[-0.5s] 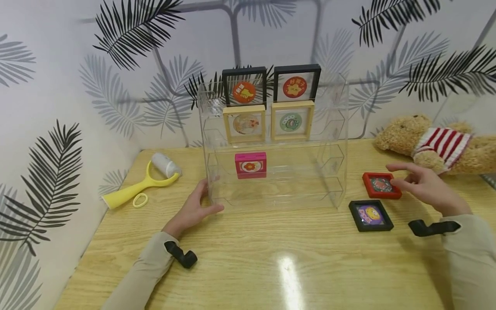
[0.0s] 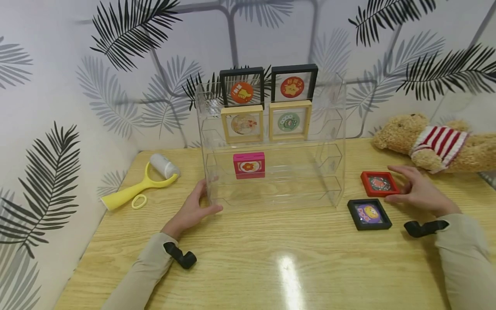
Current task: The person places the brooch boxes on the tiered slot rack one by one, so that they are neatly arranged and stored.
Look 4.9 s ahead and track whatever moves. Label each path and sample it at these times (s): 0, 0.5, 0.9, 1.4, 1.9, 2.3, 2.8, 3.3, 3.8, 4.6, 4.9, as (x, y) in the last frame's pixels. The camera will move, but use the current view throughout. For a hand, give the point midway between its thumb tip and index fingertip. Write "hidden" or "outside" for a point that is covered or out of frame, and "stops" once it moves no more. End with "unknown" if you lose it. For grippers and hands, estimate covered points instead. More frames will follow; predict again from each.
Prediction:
red square brooch box: (380, 183) (387, 179) (390, 165) (370, 164) (318, 154) (295, 151) (293, 159) stops
right hand: (377, 181) (378, 177) (380, 165) (363, 164) (323, 146) (299, 147) (295, 152) (300, 152) (331, 147) (370, 190) (369, 206)

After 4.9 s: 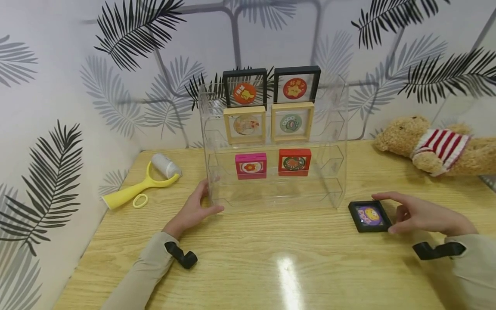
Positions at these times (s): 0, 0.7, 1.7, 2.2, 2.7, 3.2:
black brooch box with purple and yellow brooch: (370, 216) (370, 215) (305, 207) (264, 192) (252, 199) (251, 198)
right hand: (370, 208) (366, 209) (309, 197) (269, 185) (258, 192) (270, 190)

